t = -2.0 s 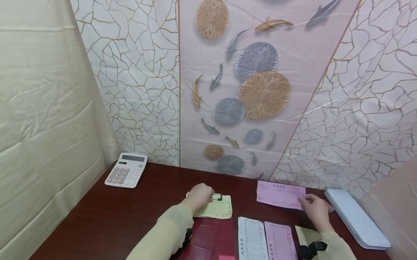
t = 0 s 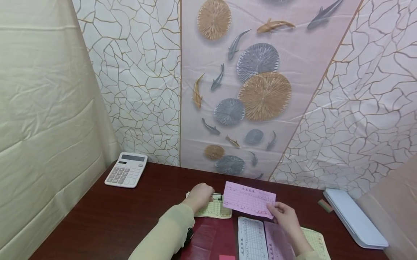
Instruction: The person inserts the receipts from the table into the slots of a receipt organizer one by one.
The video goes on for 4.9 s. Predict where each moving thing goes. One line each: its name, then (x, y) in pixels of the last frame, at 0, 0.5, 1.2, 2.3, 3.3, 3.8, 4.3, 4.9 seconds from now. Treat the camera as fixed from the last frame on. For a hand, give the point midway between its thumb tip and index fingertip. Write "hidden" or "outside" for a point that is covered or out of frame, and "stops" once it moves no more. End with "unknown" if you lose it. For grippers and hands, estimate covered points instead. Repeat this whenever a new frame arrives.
pink receipt: (249, 200) (238, 211) (235, 216) (214, 212) (212, 211) (213, 207) stops
right hand: (271, 205) (260, 212) (258, 215) (233, 211) (231, 212) (231, 208) stops

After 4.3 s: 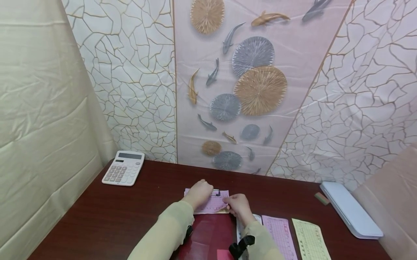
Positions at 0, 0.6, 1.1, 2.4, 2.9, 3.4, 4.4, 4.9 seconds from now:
white receipt: (240, 233) (240, 233) (240, 233) (240, 233) (240, 233) (252, 239) (249, 237) (248, 232)
right hand: (228, 202) (230, 202) (237, 201) (253, 213) (254, 215) (254, 214) (263, 214) (270, 212)

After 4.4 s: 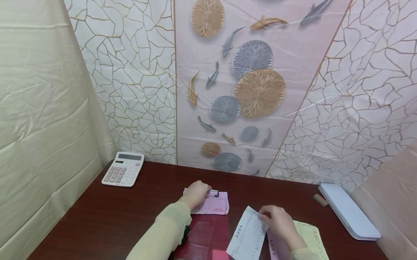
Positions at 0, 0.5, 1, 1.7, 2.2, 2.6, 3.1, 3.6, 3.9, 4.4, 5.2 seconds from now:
white receipt: (248, 235) (247, 230) (244, 226) (235, 220) (226, 214) (220, 213) (213, 210) (211, 210) stops
right hand: (262, 215) (268, 213) (268, 212) (261, 211) (251, 210) (245, 210) (238, 209) (234, 210) (231, 209) stops

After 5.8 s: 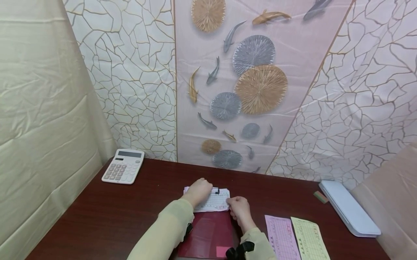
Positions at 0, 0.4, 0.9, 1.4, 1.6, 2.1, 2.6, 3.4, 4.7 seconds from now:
right hand: (231, 200) (230, 201) (233, 202) (242, 204) (248, 206) (265, 211) (276, 218) (282, 222) (279, 221)

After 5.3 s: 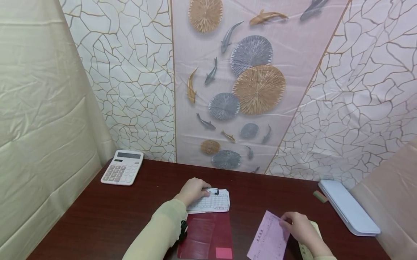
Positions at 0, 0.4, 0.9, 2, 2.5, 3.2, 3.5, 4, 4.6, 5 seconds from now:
pink receipt: (269, 238) (263, 232) (254, 226) (230, 215) (220, 211) (211, 207) (211, 206) (211, 206) (211, 201) (211, 200)
right hand: (284, 222) (285, 219) (277, 214) (254, 211) (243, 210) (234, 208) (233, 207) (233, 205) (230, 202) (230, 201)

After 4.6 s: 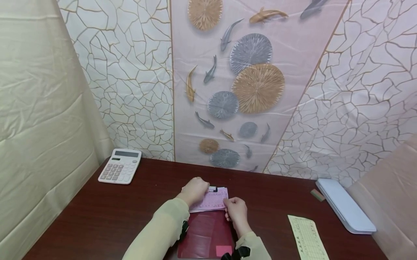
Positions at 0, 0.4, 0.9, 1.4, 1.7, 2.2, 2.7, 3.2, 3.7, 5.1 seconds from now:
right hand: (228, 201) (228, 200) (228, 201) (230, 203) (233, 203) (241, 204) (257, 208) (271, 210) (287, 213) (305, 220)

